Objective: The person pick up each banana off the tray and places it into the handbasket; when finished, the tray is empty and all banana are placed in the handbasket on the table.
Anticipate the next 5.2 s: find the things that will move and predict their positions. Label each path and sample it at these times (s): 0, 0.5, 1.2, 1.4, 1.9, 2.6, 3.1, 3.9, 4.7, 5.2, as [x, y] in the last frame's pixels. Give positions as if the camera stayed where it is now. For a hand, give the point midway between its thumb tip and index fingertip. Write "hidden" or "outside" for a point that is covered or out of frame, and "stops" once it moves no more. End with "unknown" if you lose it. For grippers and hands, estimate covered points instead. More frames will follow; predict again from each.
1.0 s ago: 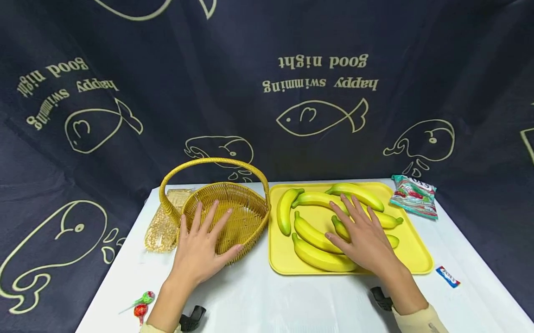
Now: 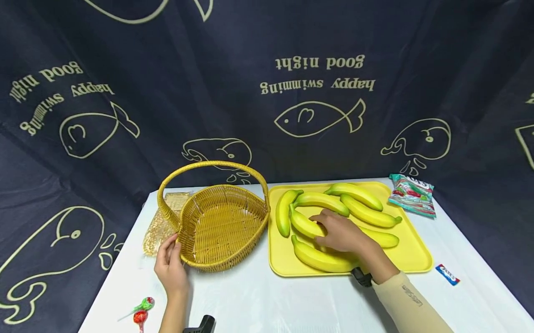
yellow banana: [310, 228] [288, 231] [208, 235] [211, 235] [214, 249] [212, 254] [221, 252] stops
right hand: [313, 231] [290, 233] [219, 233] [224, 234] [227, 245] [219, 255] [212, 244] [289, 203] stops

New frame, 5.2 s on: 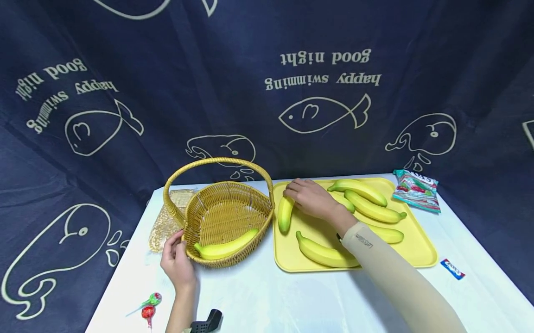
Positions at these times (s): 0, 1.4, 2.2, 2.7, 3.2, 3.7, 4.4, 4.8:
yellow banana: [285, 210] [226, 216] [216, 203] [218, 200] [222, 203] [233, 203] stops
right hand: [290, 197] [237, 208] [221, 196] [225, 198] [228, 200] [228, 201] [304, 193] [323, 194]

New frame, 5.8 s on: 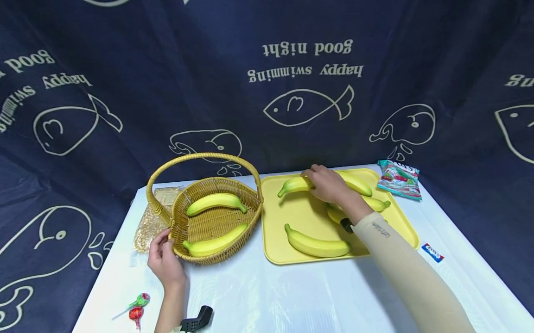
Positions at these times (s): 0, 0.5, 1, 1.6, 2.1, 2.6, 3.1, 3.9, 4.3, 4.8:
yellow banana: [304, 183] [296, 186] [238, 206] [202, 206] [204, 210] [203, 210] [206, 210] [218, 206] stops
right hand: [308, 183] [299, 187] [248, 203] [211, 204] [211, 207] [208, 205] [212, 205] [238, 213] [287, 221] [309, 245]

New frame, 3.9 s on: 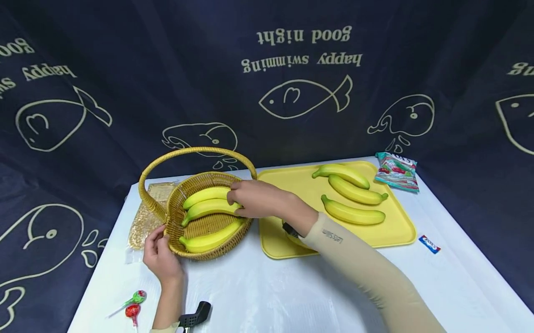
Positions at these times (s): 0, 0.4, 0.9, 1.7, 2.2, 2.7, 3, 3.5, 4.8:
yellow banana: [296, 239] [296, 239] [305, 241] [258, 225] [212, 208] [211, 226] stops
right hand: [234, 209] [284, 217] [307, 240] [265, 224] [214, 209] [214, 218] [207, 224] [202, 223] [284, 207]

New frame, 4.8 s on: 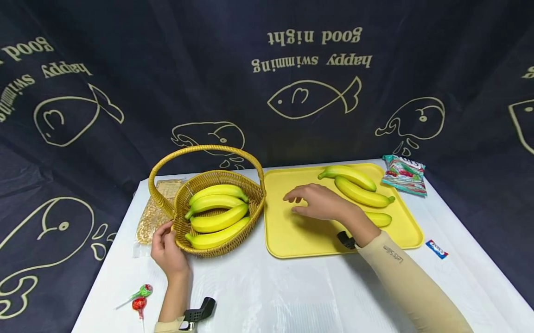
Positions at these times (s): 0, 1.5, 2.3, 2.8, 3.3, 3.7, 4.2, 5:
yellow banana: [375, 219] [251, 205] [201, 206] [188, 216] stops
yellow banana: [363, 196] [363, 196] [363, 196] [363, 196] [363, 196] [363, 196] [363, 196] [351, 195]
right hand: [290, 207] [251, 204] [189, 193] [188, 200] [190, 194] [197, 202] [299, 199] [356, 195]

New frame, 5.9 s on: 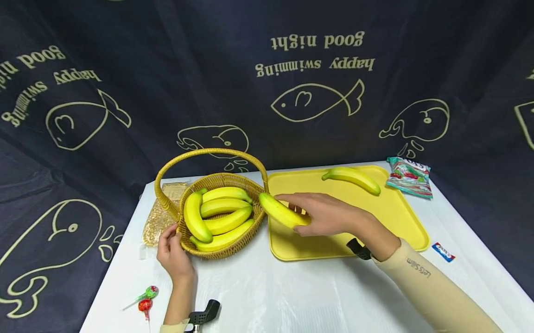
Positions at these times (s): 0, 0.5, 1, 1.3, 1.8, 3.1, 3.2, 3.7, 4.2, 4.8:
yellow banana: [284, 215] [237, 210] [216, 205] [212, 213] [209, 216] [209, 210] stops
yellow banana: [354, 177] [354, 177] [354, 177] [354, 177] [354, 177] hidden hidden [346, 171] [351, 170] [321, 195]
right hand: [285, 215] [236, 205] [207, 187] [203, 190] [204, 194] [289, 182] [306, 178] [351, 173] [341, 182] [323, 192]

